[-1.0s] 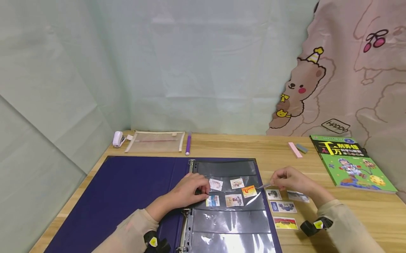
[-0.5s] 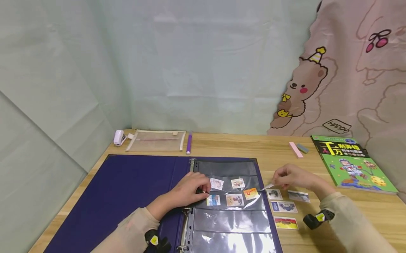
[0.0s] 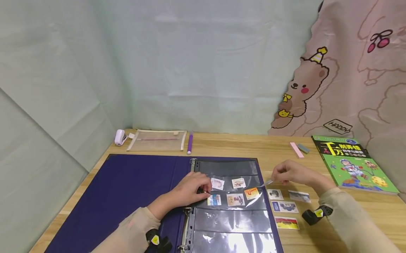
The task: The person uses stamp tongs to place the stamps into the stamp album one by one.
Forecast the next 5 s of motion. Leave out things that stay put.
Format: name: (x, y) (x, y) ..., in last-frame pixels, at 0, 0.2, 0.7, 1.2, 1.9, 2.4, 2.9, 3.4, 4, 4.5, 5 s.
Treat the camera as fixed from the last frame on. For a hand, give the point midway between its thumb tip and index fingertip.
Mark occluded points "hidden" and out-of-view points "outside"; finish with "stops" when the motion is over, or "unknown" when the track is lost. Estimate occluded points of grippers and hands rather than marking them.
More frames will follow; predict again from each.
metal stamp tongs: (268, 183) (268, 184) (268, 182) (265, 183) (267, 185) (267, 181) (271, 175) (283, 178) (293, 184) (296, 189) (301, 190)
left hand: (202, 195) (202, 195) (202, 195) (202, 195) (202, 193) (202, 194) (202, 194) (206, 196) (208, 209) (204, 216) (203, 218)
right hand: (268, 181) (268, 182) (267, 180) (264, 180) (266, 182) (266, 178) (273, 175) (284, 178) (295, 184) (298, 187) (298, 189)

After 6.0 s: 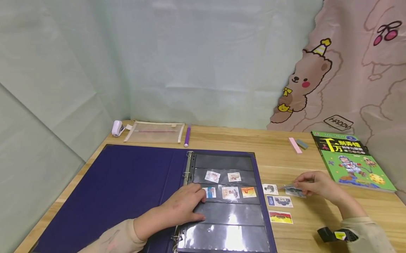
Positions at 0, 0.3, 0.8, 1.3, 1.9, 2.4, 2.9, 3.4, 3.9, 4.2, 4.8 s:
metal stamp tongs: (293, 185) (291, 186) (289, 186) (288, 187) (288, 186) (292, 181) (281, 180) (259, 182) (237, 187) (231, 192) (227, 199)
white stamp with dark figure: (270, 189) (270, 189) (270, 189) (270, 189) (272, 190) (274, 186) (262, 185) (241, 187) (221, 194) (214, 198) (212, 208)
right hand: (289, 185) (287, 186) (286, 187) (286, 187) (288, 187) (292, 183) (280, 181) (258, 184) (235, 188) (227, 192) (224, 199)

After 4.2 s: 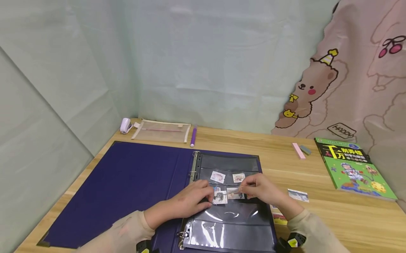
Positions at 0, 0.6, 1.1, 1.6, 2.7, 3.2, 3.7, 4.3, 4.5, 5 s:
metal stamp tongs: (236, 192) (232, 198) (234, 202) (236, 199) (251, 188) (266, 182) (288, 181) (308, 191) (314, 192) (321, 193)
white stamp with dark figure: (219, 197) (217, 207) (218, 211) stops
right hand: (233, 192) (230, 198) (232, 201) (234, 197) (251, 187) (269, 183) (290, 182) (310, 191) (315, 193) (323, 195)

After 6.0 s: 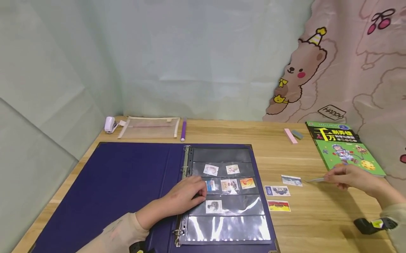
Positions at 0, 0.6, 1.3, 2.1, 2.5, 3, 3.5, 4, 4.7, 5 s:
metal stamp tongs: (318, 180) (316, 181) (312, 181) (315, 176) (313, 171) (303, 171) (286, 175) (273, 181) (266, 185) (264, 185)
long gray-blue landscape stamp: (292, 181) (292, 181) (289, 181) (290, 178) (287, 173) (275, 175) (260, 180) (248, 186) (241, 190) (240, 190)
right hand: (322, 181) (317, 181) (314, 180) (317, 176) (316, 171) (305, 170) (288, 175) (275, 180) (267, 184) (266, 185)

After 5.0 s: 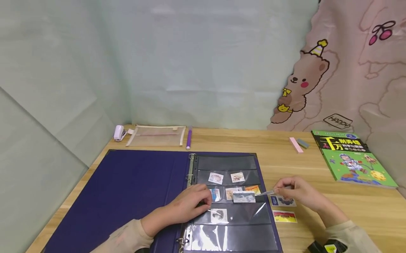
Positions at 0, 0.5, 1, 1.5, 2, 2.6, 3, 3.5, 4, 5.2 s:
metal stamp tongs: (269, 193) (268, 195) (267, 198) (267, 198) (267, 197) (266, 193) (267, 193) (267, 196) (268, 195) (284, 189)
long gray-blue landscape stamp: (244, 197) (243, 200) (244, 206) (245, 209) stops
right hand: (271, 192) (269, 194) (269, 197) (268, 195) (268, 194) (265, 189) (265, 189) (265, 191) (265, 191) (287, 188)

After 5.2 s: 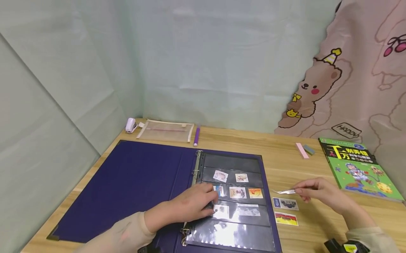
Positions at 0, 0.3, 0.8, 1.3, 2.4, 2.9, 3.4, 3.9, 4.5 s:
metal stamp tongs: (288, 192) (295, 191) (303, 195) (313, 199) (309, 200) (304, 200) (302, 200) stops
left hand: (208, 209) (208, 216) (205, 231) stops
right hand: (291, 191) (297, 191) (306, 194) (315, 197) (310, 198) (305, 200) (302, 199) stops

